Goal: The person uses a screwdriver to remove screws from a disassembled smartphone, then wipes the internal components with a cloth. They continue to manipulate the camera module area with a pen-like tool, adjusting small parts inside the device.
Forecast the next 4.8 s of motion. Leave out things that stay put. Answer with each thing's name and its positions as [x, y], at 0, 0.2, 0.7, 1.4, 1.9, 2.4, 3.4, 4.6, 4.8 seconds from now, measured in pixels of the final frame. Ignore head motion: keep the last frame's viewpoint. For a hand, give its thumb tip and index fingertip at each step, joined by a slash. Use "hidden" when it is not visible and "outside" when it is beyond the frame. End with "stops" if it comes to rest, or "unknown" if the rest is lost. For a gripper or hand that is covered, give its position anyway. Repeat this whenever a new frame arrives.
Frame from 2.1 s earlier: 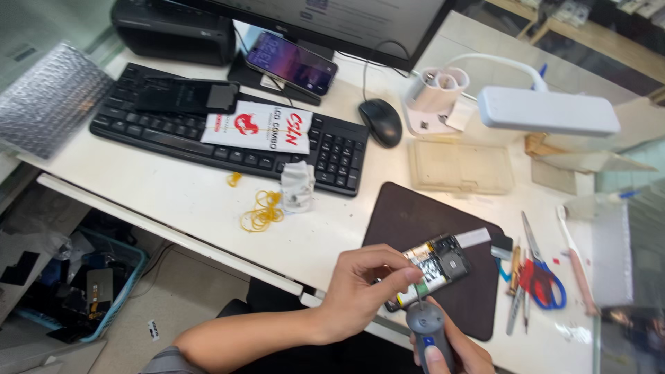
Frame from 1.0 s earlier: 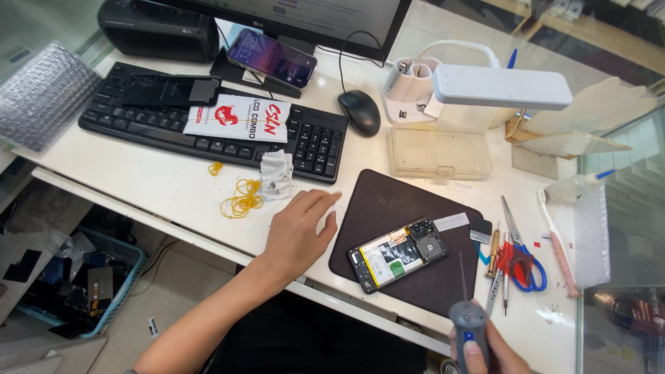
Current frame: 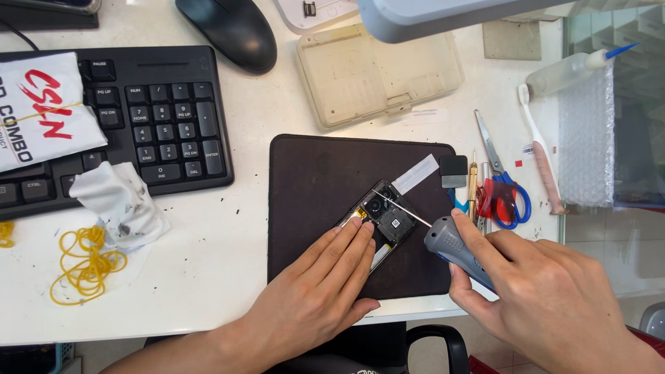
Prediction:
grey electric screwdriver: [455, 247] [452, 252] [450, 258] [443, 269] [445, 265] [462, 248] [458, 254] [387, 362] [406, 352]
disassembled smartphone: [372, 231] [367, 228] [367, 227] [367, 231] [370, 232] [372, 232] [376, 235] [357, 255] [357, 255]
left hand: [375, 307]/[364, 242] [371, 303]/[366, 243] [370, 299]/[367, 245] [369, 299]/[368, 249] [370, 300]/[368, 249] [369, 301]/[368, 248] [370, 298]/[369, 248] [136, 326]/[170, 302] [164, 276]/[141, 226]
right hand: [462, 275]/[460, 216] [463, 282]/[459, 222] [457, 288]/[459, 228] [452, 301]/[448, 234] [451, 292]/[450, 230] [465, 273]/[469, 216] [461, 280]/[461, 221] outside/[378, 329] [410, 370]/[400, 319]

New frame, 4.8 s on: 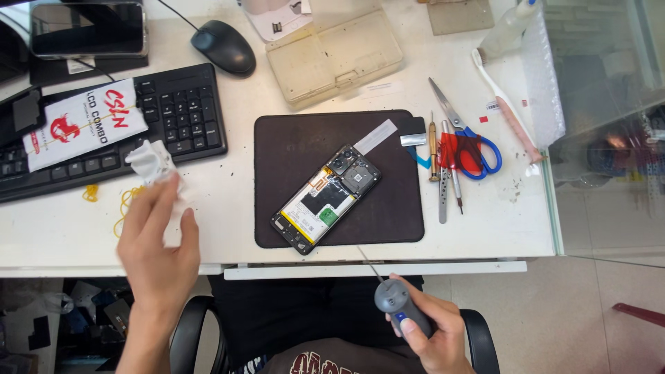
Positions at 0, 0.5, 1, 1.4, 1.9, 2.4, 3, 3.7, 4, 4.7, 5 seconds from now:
grey electric screwdriver: [400, 305] [467, 246] [460, 242] [447, 247] [413, 256] [415, 264] [419, 271] [419, 270] [417, 273] stops
disassembled smartphone: [325, 199] [329, 190] [358, 208] [363, 199] [361, 203] [364, 199] stops
left hand: [185, 215]/[169, 179] [335, 227]/[300, 182] [320, 228]/[339, 161] [354, 252]/[330, 202] [345, 266]/[331, 222] [351, 262]/[337, 222] stops
right hand: [403, 319]/[396, 278] [462, 255]/[472, 214] [454, 250]/[466, 211] [444, 259]/[448, 215] [421, 274]/[416, 223] [424, 285]/[418, 232] [427, 294]/[420, 237] [425, 292]/[420, 236] [426, 297]/[421, 241] stops

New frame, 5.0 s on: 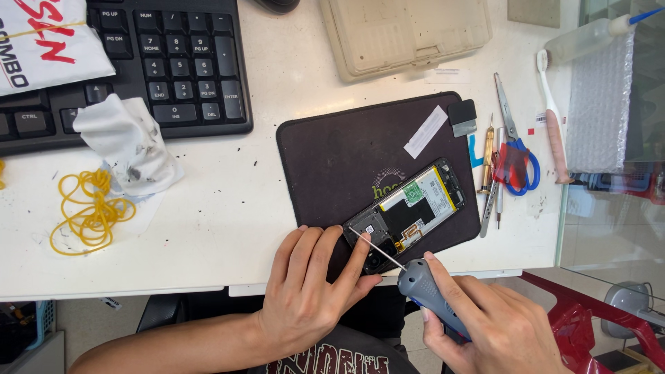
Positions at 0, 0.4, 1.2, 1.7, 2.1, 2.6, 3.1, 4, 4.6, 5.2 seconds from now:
grey electric screwdriver: [426, 290] [422, 290] [426, 289] [426, 290] [436, 279] [443, 276] [455, 269] [464, 262] stops
right hand: [435, 315]/[434, 256] [432, 315]/[430, 257] [435, 314]/[432, 256] [432, 314]/[433, 254] [438, 303]/[438, 243] [441, 299]/[445, 240] [449, 289]/[460, 235] [455, 279]/[470, 225] stops

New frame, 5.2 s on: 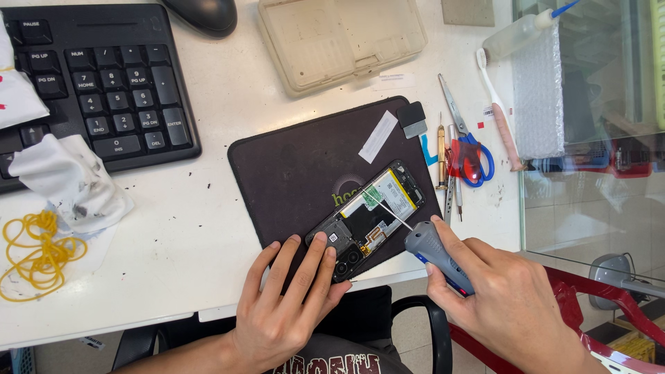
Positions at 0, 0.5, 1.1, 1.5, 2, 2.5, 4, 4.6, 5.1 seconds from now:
grey electric screwdriver: [433, 252] [438, 248] [456, 232] [456, 231] [460, 228] [457, 227] [428, 276] [399, 306] [399, 288]
disassembled smartphone: [365, 220] [364, 220] [361, 220] [361, 219] [361, 218] [359, 217] [360, 208] [352, 200] [352, 200]
left hand: [346, 289]/[330, 260] [344, 288]/[329, 259] [344, 287]/[329, 259] [344, 287]/[329, 260] [343, 287]/[328, 259] [342, 285]/[328, 257] [350, 288]/[345, 246] [368, 268]/[378, 268] [150, 244]/[181, 245]
right hand: [427, 273]/[437, 218] [430, 266]/[440, 212] [448, 247]/[461, 200] [447, 245]/[459, 197] [451, 243]/[463, 195] [448, 242]/[459, 192] [427, 289]/[424, 240] [409, 319]/[380, 264] [408, 297]/[385, 255]

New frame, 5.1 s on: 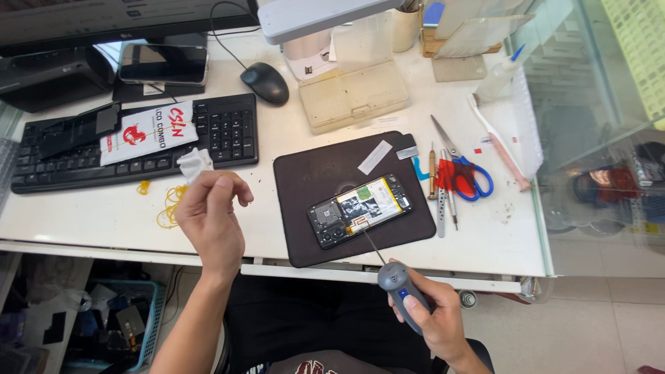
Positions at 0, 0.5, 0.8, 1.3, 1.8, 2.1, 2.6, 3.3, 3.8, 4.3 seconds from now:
grey electric screwdriver: [401, 291] [405, 282] [430, 262] [441, 232] [438, 226] [442, 237] [450, 245] stops
disassembled smartphone: [359, 210] [359, 210] [358, 206] [367, 218] [370, 220] [370, 221] [369, 219] stops
left hand: [226, 180]/[238, 185] [246, 191]/[243, 176] [314, 232]/[307, 194] [365, 241]/[363, 199] stops
right hand: [406, 298]/[393, 263] [405, 289]/[398, 255] [427, 273]/[432, 237] [437, 243]/[446, 208] [436, 238]/[445, 204] [435, 250]/[447, 213] [442, 257]/[457, 221] stops

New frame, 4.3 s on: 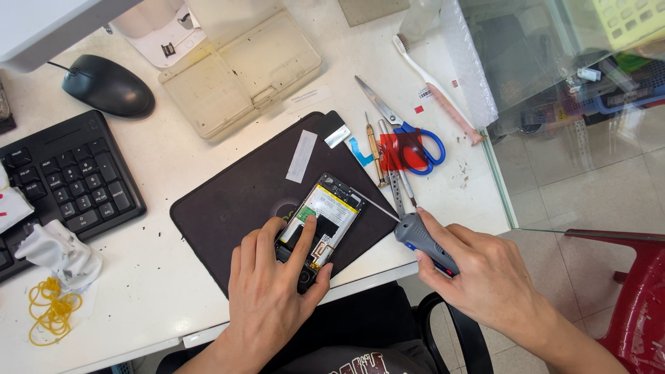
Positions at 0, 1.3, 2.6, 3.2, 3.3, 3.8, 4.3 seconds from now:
grey electric screwdriver: [422, 240] [455, 236] [404, 254] [399, 239] [391, 240] [350, 241] [338, 221]
disassembled smartphone: [318, 229] [303, 238] [309, 215] [309, 215] [309, 215] [314, 212] [318, 208]
left hand: [329, 271]/[309, 223] [348, 193]/[332, 193] [269, 278]/[247, 230] [267, 281]/[243, 228] [267, 283]/[238, 225] [264, 282]/[222, 226] [278, 292]/[229, 240]
right hand: [419, 257]/[421, 207] [448, 246]/[455, 204] [419, 268]/[392, 235] [408, 251]/[384, 210] [401, 251]/[377, 212] [361, 258]/[332, 220] [339, 235]/[318, 186]

